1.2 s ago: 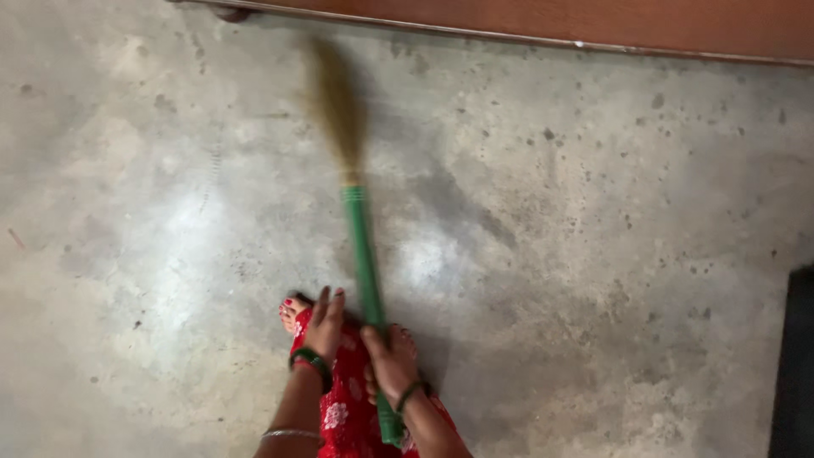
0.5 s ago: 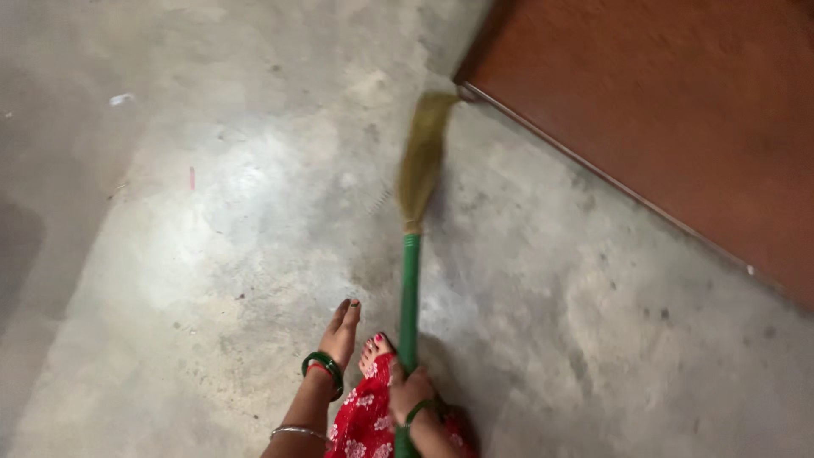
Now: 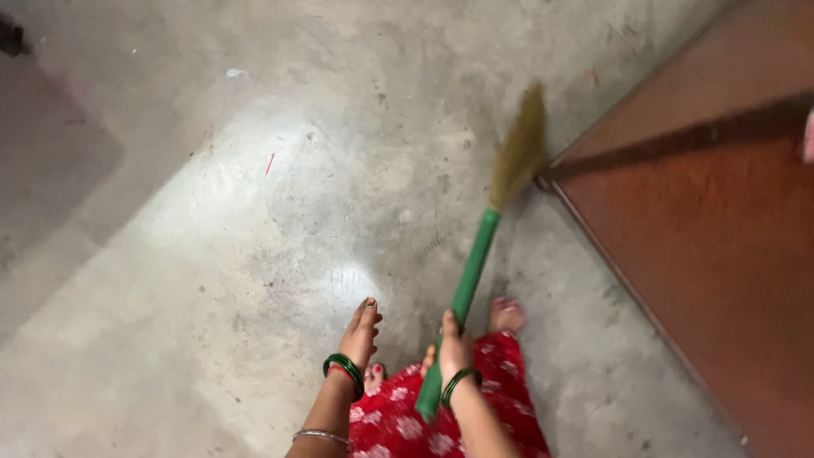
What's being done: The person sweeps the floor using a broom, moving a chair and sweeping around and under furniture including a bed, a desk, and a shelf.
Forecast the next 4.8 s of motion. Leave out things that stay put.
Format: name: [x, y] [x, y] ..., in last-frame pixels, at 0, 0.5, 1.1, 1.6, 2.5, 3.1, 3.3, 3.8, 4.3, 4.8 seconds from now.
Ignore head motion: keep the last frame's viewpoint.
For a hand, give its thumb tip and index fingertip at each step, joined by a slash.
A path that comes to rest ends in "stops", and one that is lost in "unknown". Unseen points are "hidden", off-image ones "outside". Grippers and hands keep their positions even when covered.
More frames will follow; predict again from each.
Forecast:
grass broom with green handle: [486, 232] [407, 208] [387, 308] [314, 335] [246, 393] [252, 302] [206, 370] outside outside [187, 299]
left hand: [372, 303]/[367, 300] [423, 313]/[432, 312] [423, 356]/[429, 356] [398, 365]/[408, 356] [348, 413]/[369, 396] outside/[341, 434] outside/[328, 447] outside outside [250, 429]/[281, 395]
right hand: [443, 312]/[438, 330] [505, 307]/[516, 300] [490, 316]/[498, 288] [451, 359]/[456, 335] [397, 411]/[411, 385] [353, 373]/[374, 364] [345, 423]/[365, 402] outside outside [293, 330]/[310, 325]

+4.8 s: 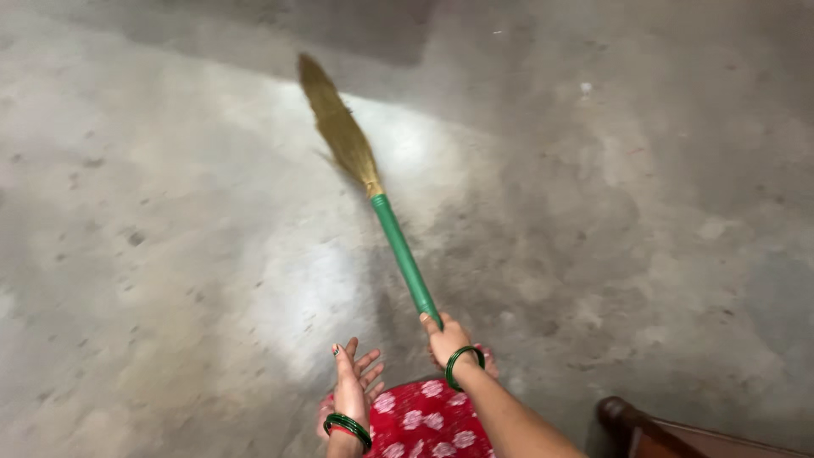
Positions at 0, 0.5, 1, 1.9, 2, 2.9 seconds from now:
grass broom with green handle: [383, 209] [633, 149] [771, 115] [480, 298] [531, 257] [465, 202]
left hand: [334, 348]/[353, 341] [467, 288]/[469, 293] [478, 285]/[477, 289] [464, 360]/[465, 368] [479, 336]/[482, 343] [412, 307]/[417, 311]
right hand: [424, 317]/[427, 323] [622, 232]/[611, 247] [692, 235]/[680, 244] [582, 391]/[591, 383] [603, 368]/[613, 366] [506, 307]/[517, 323]

